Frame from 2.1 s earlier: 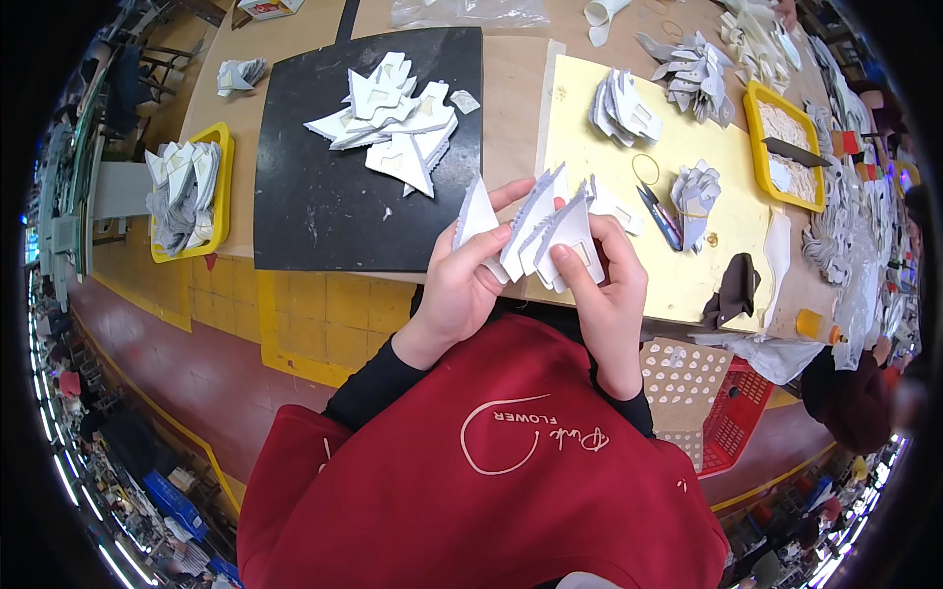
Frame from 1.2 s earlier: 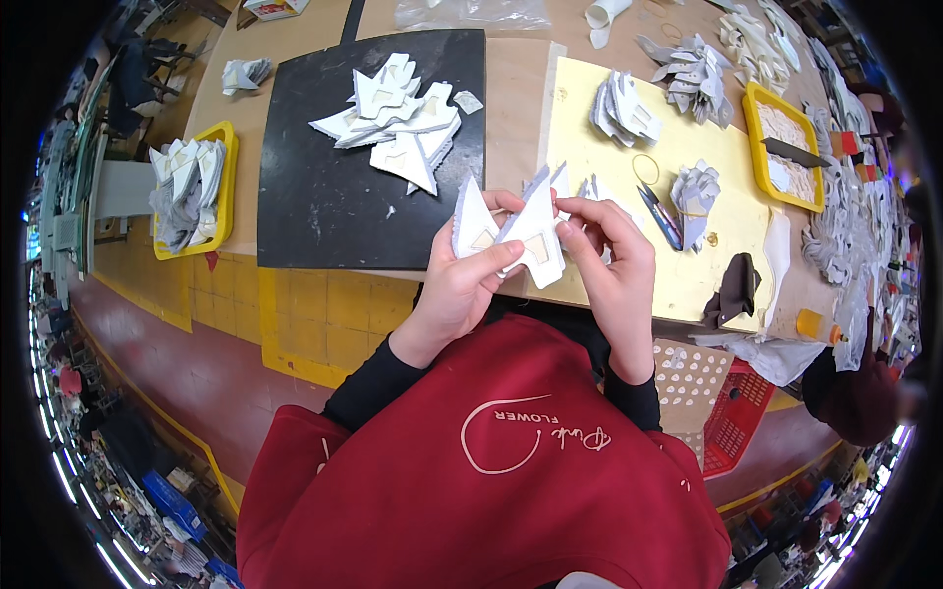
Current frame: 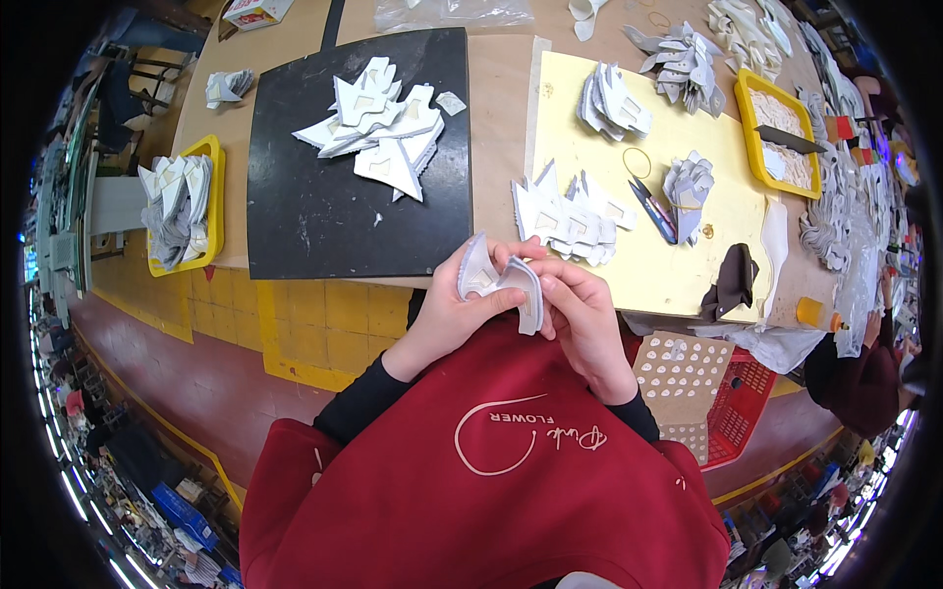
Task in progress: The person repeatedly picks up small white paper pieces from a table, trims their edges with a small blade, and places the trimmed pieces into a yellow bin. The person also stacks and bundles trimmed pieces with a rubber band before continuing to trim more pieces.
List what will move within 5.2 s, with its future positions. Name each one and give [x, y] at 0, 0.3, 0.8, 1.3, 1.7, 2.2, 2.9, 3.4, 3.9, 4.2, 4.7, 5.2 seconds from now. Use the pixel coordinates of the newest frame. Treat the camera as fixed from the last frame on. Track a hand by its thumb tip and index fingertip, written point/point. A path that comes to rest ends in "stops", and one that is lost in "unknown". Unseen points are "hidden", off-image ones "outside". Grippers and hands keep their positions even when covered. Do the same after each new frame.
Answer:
small stack of white pointed pieces: [500, 280] [502, 269] [514, 263] [498, 249] [482, 226] [496, 244] hidden hidden hidden hidden hidden hidden
stack of white pointed pieces: [399, 155] [399, 155] [399, 155] [399, 155] [399, 155] [399, 155] [399, 155] [399, 167] [414, 201] [411, 203] [419, 200] [423, 203]
left hand: [518, 293]/[505, 261] [522, 278]/[516, 240] [528, 274]/[520, 233] [527, 269]/[519, 224] [490, 227]/[497, 199] [436, 226]/[524, 175] [349, 188]/[346, 170] [405, 183]/[371, 153] [403, 213]/[393, 183] [360, 211]/[367, 194] [407, 211]/[392, 166] [419, 225]/[413, 174]
right hand: [542, 276]/[520, 270] [545, 270]/[527, 258] [565, 260]/[535, 258] [587, 219]/[593, 206] [553, 231]/[556, 212] [518, 251]/[516, 215] [573, 122]/[574, 93] [421, 147]/[413, 111] [436, 195]/[430, 152] [434, 195]/[426, 158] [502, 190]/[507, 163] [449, 211]/[439, 158]

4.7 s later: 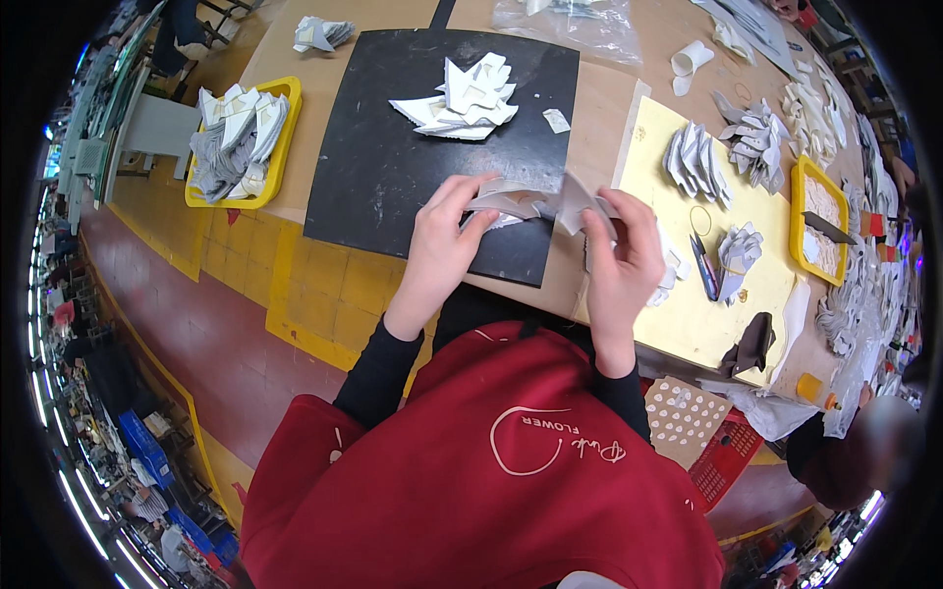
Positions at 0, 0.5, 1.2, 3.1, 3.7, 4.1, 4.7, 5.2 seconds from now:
stack of white pointed pieces: [510, 205] [511, 208] [489, 200] [493, 197] [480, 200] stops
left hand: [487, 211]/[485, 163] [498, 227]/[506, 178] [488, 214]/[491, 170] [475, 207]/[494, 166] [449, 103]/[454, 90] [467, 92]/[476, 70] [488, 82]/[473, 69] [486, 90]/[470, 73]
right hand: [589, 217]/[602, 194] [530, 222]/[537, 171] [514, 216]/[508, 178] [501, 248]/[514, 220] [502, 210]/[503, 186] stops

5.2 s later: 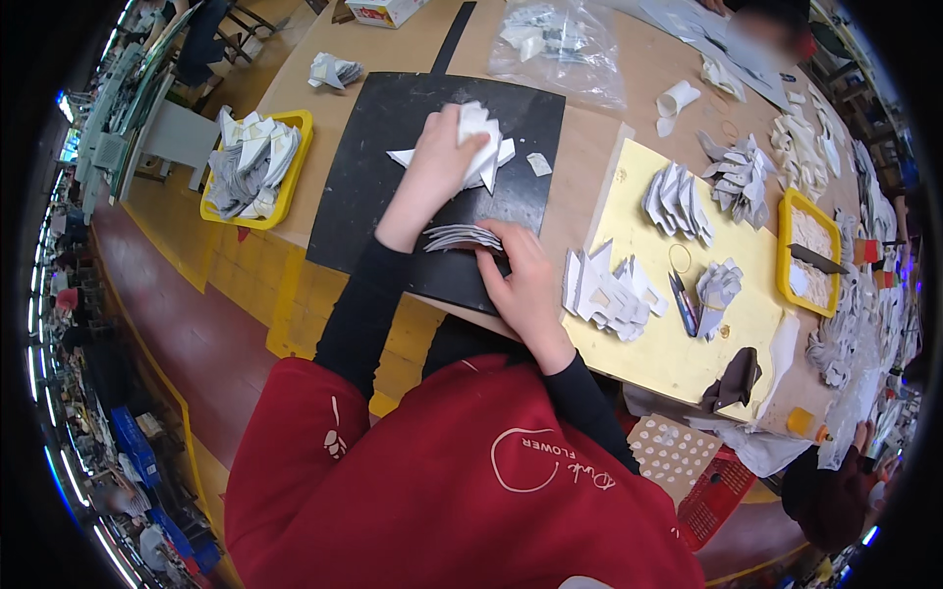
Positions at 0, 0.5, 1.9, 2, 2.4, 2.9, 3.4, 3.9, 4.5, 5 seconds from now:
stack of white pointed pieces: [464, 239] [465, 240] [491, 210] [493, 206] [491, 210] [471, 207] [477, 232] [566, 288] [579, 300] [554, 300]
left hand: [481, 134]/[468, 117] [470, 148]/[470, 121] [488, 235]/[490, 176] [488, 236]/[490, 177] [490, 222]/[482, 171] [471, 210]/[466, 171] [476, 252]/[479, 202] [574, 318]/[588, 244] [575, 321]/[591, 296] [564, 312]/[576, 290]
right hand: [485, 249]/[484, 225] [485, 252]/[484, 227] [501, 238]/[530, 185] [491, 243]/[533, 174] [481, 226]/[556, 172] [472, 242]/[492, 173] [481, 250]/[484, 210] [591, 290]/[587, 253] [606, 319]/[613, 305] [637, 314]/[638, 307]

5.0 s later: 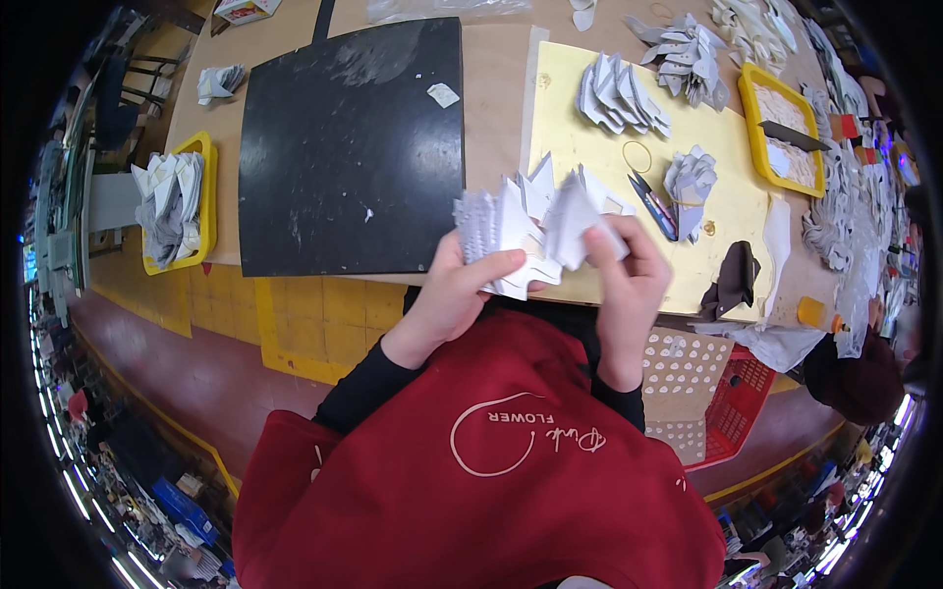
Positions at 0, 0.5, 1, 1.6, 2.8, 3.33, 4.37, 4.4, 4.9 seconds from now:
stack of white pointed pieces: [498, 239] [411, 194] [452, 210] [473, 227] [492, 218] [478, 220] [432, 207] [438, 209] [474, 222]
left hand: [510, 250]/[522, 220] [414, 211]/[424, 166] [458, 232]/[469, 199] [489, 251]/[494, 214] [499, 230]/[508, 205] [485, 234]/[495, 207] [443, 219]/[445, 193] [449, 221]/[450, 195] [483, 231]/[493, 205]
right hand: [597, 230]/[597, 221] [626, 212]/[622, 197] [588, 208]/[588, 191] [547, 227]/[555, 201] [534, 229]/[543, 196] [534, 225]/[536, 195] [553, 218]/[560, 198] [551, 216]/[560, 196] [530, 229]/[538, 212]

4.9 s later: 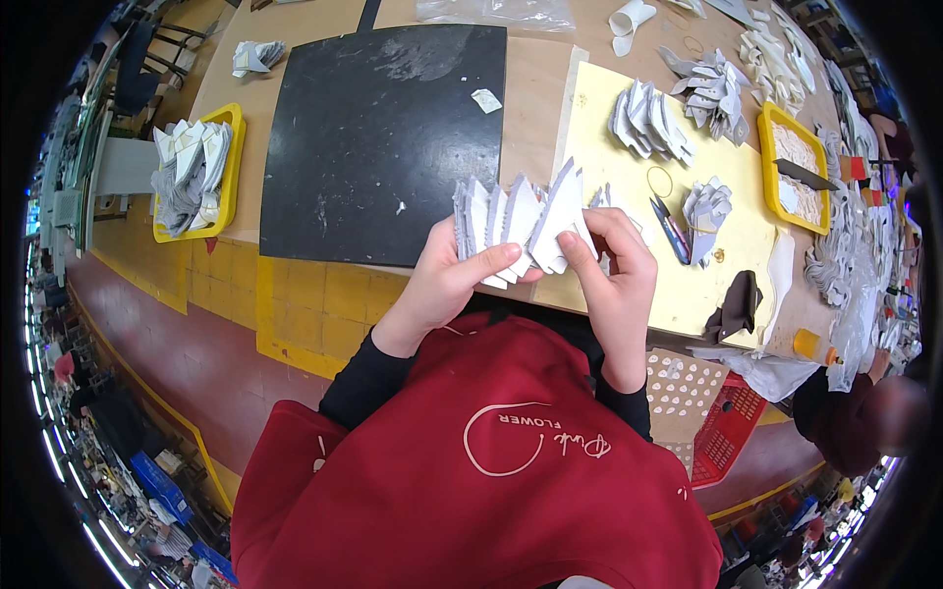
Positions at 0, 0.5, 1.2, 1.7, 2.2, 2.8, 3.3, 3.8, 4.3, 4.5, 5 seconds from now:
stack of white pointed pieces: [508, 225] [508, 219] [486, 208] [501, 211] [512, 212] [513, 214] [504, 229] [504, 225] [510, 224] [500, 219] [522, 243]
left hand: [518, 235]/[527, 212] [521, 236]/[528, 191] [502, 219]/[507, 190] [496, 214]/[515, 196] [514, 219]/[522, 192] [510, 226]/[520, 190] [512, 221]/[525, 183] [525, 231]/[531, 208] [519, 237]/[535, 202] [497, 206]/[519, 191] [522, 249]/[527, 231]
right hand: [560, 239]/[569, 223] [645, 162]/[649, 160] [582, 214]/[586, 200] [555, 217]/[558, 212] [553, 214]/[554, 207] [562, 214]/[560, 207] [638, 151]/[638, 144] [662, 117]/[670, 103] [533, 247]/[548, 227] [564, 229]/[576, 217] [654, 186]/[661, 170]

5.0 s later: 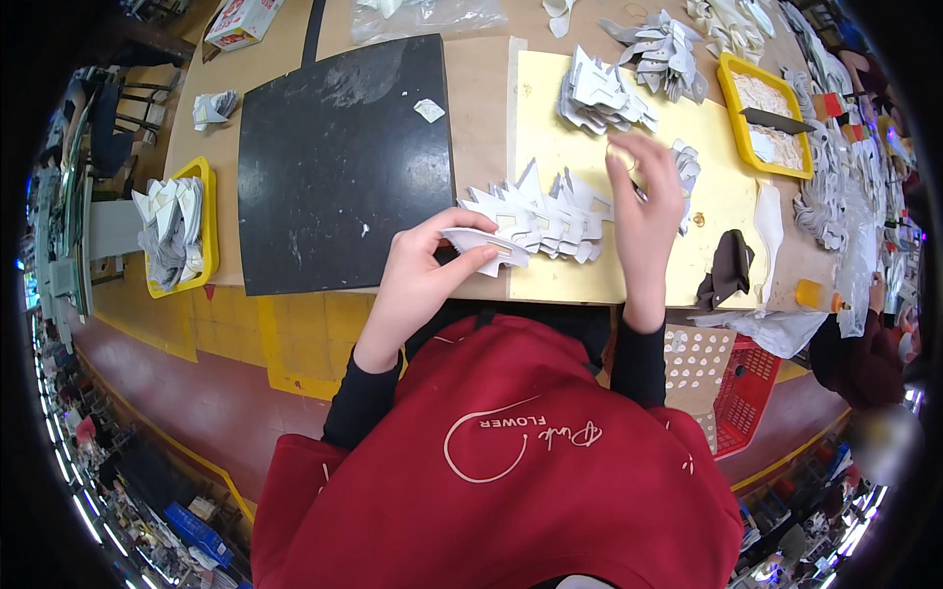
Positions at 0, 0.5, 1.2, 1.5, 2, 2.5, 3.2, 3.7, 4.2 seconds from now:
thick stack of grey-white pointed pieces: [542, 215] [546, 223] [564, 236] [560, 231] [552, 208] [560, 205] [545, 206] stops
yellow rubber band: [619, 155] [619, 155] [619, 155] [619, 155] [619, 155] [616, 154] [606, 194] hidden hidden
left hand: [486, 250]/[489, 231] [497, 235]/[543, 173] [542, 237]/[541, 195] [540, 243]/[552, 184] [548, 227]/[553, 155] [564, 235]/[563, 152] [548, 238]/[540, 152] [546, 238]/[526, 140] [542, 231]/[523, 144]
right hand: [611, 161]/[615, 143] [552, 246]/[589, 200] [606, 224]/[651, 178] [586, 218]/[627, 164] [586, 214]/[621, 163] [609, 165]/[616, 157] [620, 195]/[624, 183] [562, 220]/[612, 175] [551, 217]/[606, 166]

